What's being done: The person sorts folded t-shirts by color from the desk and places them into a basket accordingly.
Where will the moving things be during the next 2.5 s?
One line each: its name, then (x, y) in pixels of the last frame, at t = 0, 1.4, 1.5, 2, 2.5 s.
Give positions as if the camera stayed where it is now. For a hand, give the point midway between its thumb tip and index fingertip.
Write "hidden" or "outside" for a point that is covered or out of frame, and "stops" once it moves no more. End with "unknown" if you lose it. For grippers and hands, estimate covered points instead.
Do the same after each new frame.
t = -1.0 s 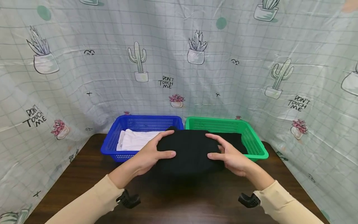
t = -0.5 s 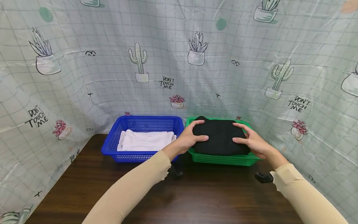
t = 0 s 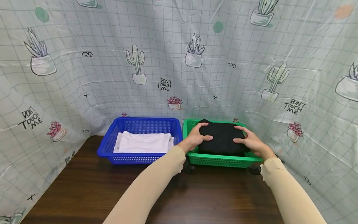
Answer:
left hand: (212, 130) (209, 140) stops
right hand: (234, 132) (231, 142) stops

